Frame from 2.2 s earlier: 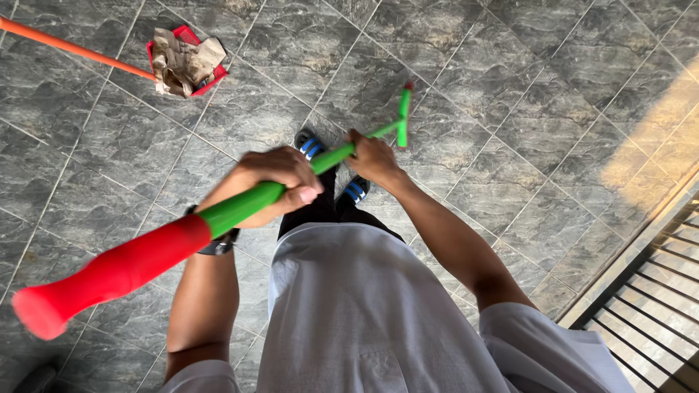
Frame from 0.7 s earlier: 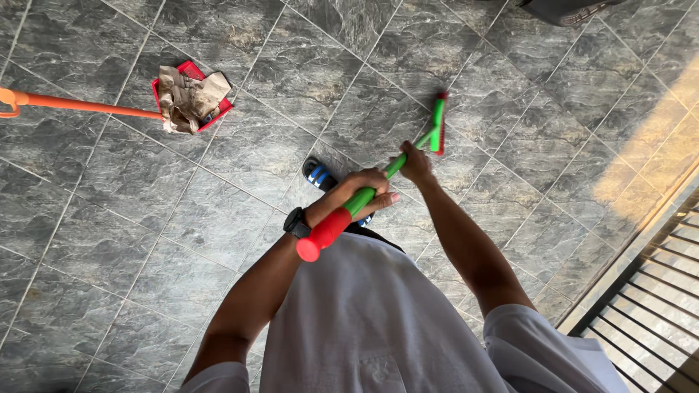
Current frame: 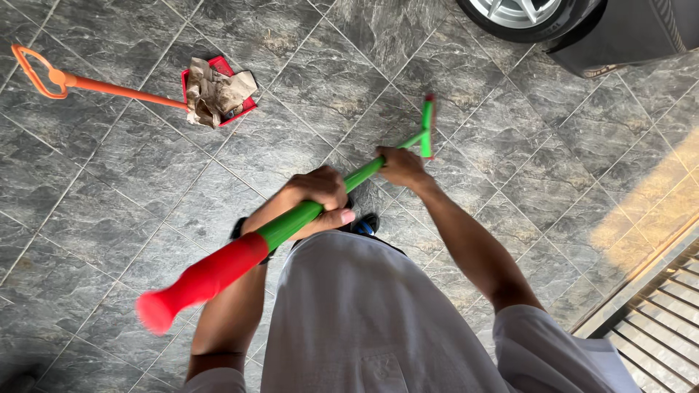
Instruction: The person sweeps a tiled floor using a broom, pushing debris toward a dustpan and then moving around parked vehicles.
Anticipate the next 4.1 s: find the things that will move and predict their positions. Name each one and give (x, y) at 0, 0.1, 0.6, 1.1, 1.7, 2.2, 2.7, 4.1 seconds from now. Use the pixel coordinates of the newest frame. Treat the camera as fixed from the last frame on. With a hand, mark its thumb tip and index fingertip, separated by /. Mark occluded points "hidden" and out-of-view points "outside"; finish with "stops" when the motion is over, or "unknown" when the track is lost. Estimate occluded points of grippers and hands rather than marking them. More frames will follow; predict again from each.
green broom with red grip and bristles: (362, 175) (374, 168) (347, 150) (391, 61) (380, 45) (404, 41) (399, 19) (335, 62)
left hand: (351, 218)/(320, 217) (362, 205)/(336, 204) (347, 172)/(318, 177) (412, 87)/(398, 83) (397, 33)/(388, 45) (420, 42)/(416, 50) (423, 25)/(422, 41) (331, 75)/(328, 84)
right hand: (377, 165)/(378, 166) (396, 161)/(395, 159) (349, 142)/(361, 144) (391, 50)/(389, 52) (362, 52)/(379, 57) (389, 43)/(402, 39) (398, 15)/(394, 9) (334, 55)/(349, 43)

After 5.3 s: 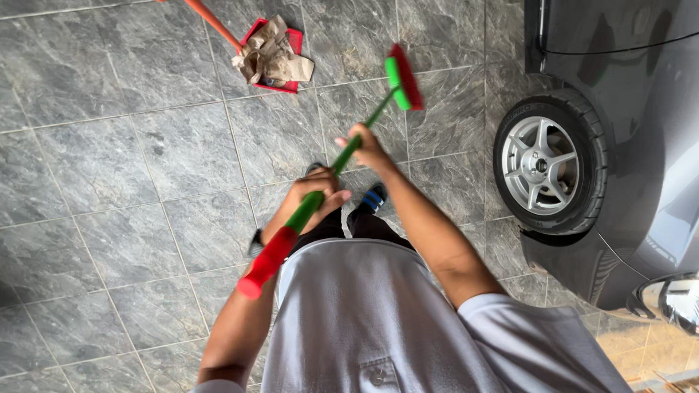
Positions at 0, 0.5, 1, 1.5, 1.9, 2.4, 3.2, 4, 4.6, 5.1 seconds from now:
green broom with red grip and bristles: (342, 159) (353, 151) (386, 146) (484, 138) (518, 114) (529, 86) (490, 31) (504, 76) (452, 77) (453, 41)
left hand: (348, 195)/(329, 200) (342, 193)/(329, 193) (411, 171)/(376, 177) (528, 152)/(508, 155) (568, 136)/(544, 143) (610, 97)/(590, 95) (539, 25)/(512, 20) (516, 84)/(509, 85) (466, 77)/(457, 80) (469, 23)/(459, 35)
right hand: (337, 139)/(351, 138) (355, 135)/(371, 140) (375, 140)/(385, 142) (459, 119)/(469, 123) (496, 106)/(501, 109) (491, 75)/(494, 82) (463, 39)/(469, 51) (500, 69)/(507, 70) (445, 79)/(457, 78) (448, 43)/(456, 45)

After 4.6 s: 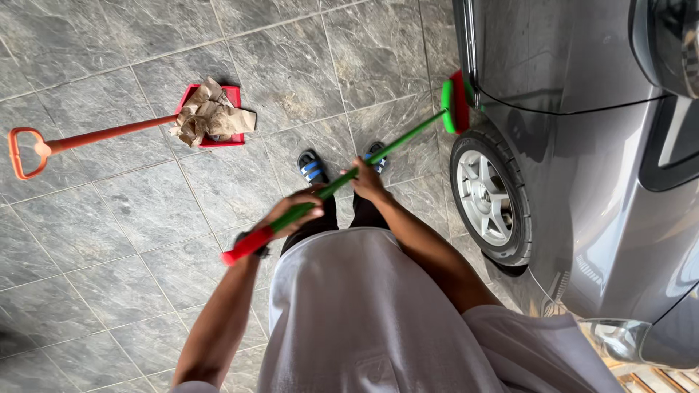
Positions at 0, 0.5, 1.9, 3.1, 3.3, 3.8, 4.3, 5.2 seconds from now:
green broom with red grip and bristles: (332, 188) (312, 175) (309, 186) (361, 128) (341, 143) (301, 185) (286, 205) (254, 226)
left hand: (322, 215)/(319, 213) (283, 210)/(284, 210) (307, 257)/(294, 260) (363, 189)/(353, 191) (359, 196)/(335, 206) (300, 274)/(284, 283) (299, 264)/(284, 291) (258, 283)/(254, 302)
right hand: (342, 172)/(354, 169) (330, 150)/(342, 147) (304, 154)/(316, 155) (361, 94)/(364, 73) (338, 123)/(340, 102) (310, 145)/(317, 137) (285, 173)/(295, 166) (257, 197)/(266, 180)

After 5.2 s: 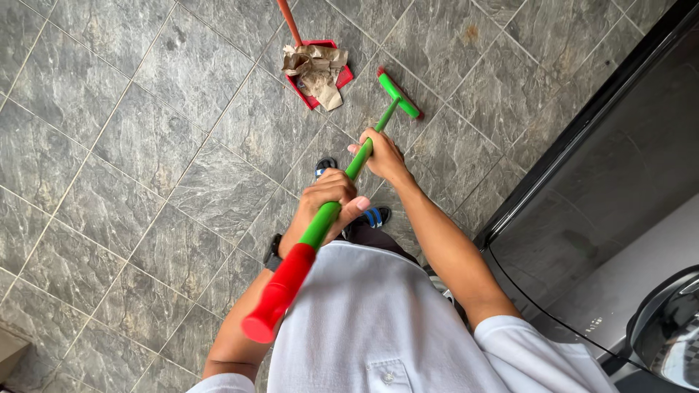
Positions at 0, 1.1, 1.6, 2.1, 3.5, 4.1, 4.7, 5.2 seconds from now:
green broom with red grip and bristles: (356, 165) (345, 158) (348, 194) (372, 191) (302, 155) (327, 180) (299, 160) (327, 167)
left hand: (368, 202)/(341, 211) (340, 187)/(333, 191) (336, 254)/(317, 256) (370, 209)/(351, 217) (293, 202)/(271, 208) (304, 190)/(278, 193) (274, 220)/(247, 219) (308, 164)/(285, 165)
right hand: (350, 150)/(366, 148) (350, 138)/(360, 137) (347, 167)/(357, 178) (378, 175)/(385, 178) (299, 131)/(314, 138) (334, 177)/(346, 177) (299, 135)/(310, 140) (344, 168)/(346, 170)

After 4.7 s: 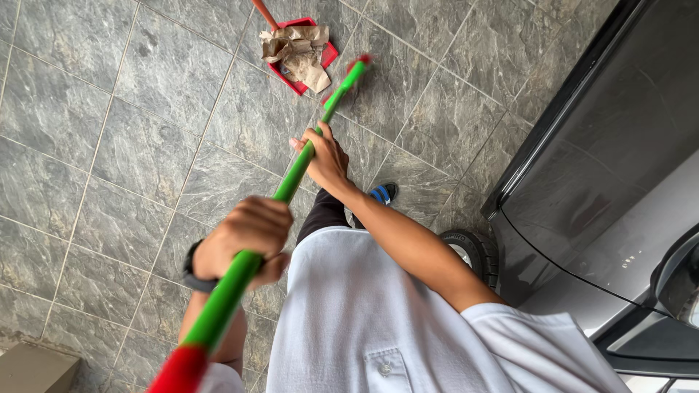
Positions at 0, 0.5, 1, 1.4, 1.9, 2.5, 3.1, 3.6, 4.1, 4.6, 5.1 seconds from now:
green broom with red grip and bristles: (295, 175) (325, 171) (277, 137) (314, 209) (291, 274) (252, 221) (185, 213) (207, 190) (196, 218) (216, 200) (215, 246)
left hand: (280, 255)/(253, 259) (305, 184)/(282, 190) (240, 167)/(215, 176) (299, 230)/(288, 236) (251, 371)/(236, 358) (211, 281)/(192, 272) (91, 294)/(49, 285) (144, 271)/(110, 261) (114, 291)/(78, 280) (155, 271)/(125, 264) (152, 286)/(135, 290)
right hand: (291, 141)/(303, 143) (343, 162)/(346, 163) (308, 128)/(310, 129) (330, 195)/(337, 197) (313, 231)/(322, 236) (278, 196)/(288, 205) (232, 181)/(245, 188) (234, 156)/(243, 163) (239, 189)/(253, 197) (242, 171)/(257, 175) (256, 232)/(258, 233)

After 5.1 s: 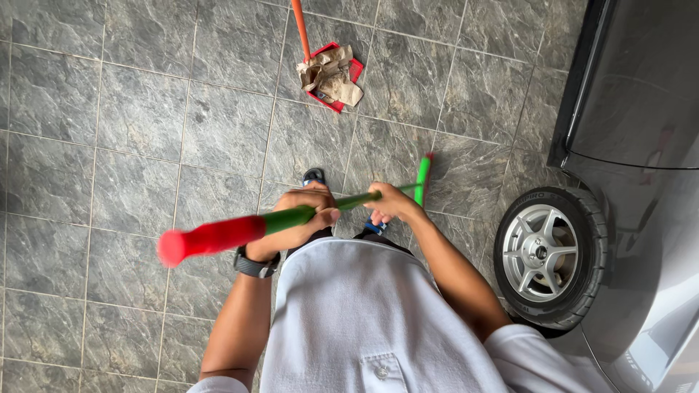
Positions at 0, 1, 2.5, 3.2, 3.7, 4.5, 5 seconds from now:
green broom with red grip and bristles: (351, 202) (389, 210) (391, 107) (471, 142) (460, 139) (480, 126) (520, 147)
left hand: (336, 214)/(322, 223) (398, 248)/(377, 255) (415, 132)/(386, 125) (501, 153)/(480, 160) (533, 168)/(493, 181) (565, 130)/(530, 150) (576, 151)/(557, 168)
right hand: (365, 202)/(368, 202) (394, 200)/(399, 196) (371, 108)/(383, 114) (449, 146)/(454, 141) (427, 137)/(437, 139) (437, 125)/(449, 129) (495, 136)/(502, 140)

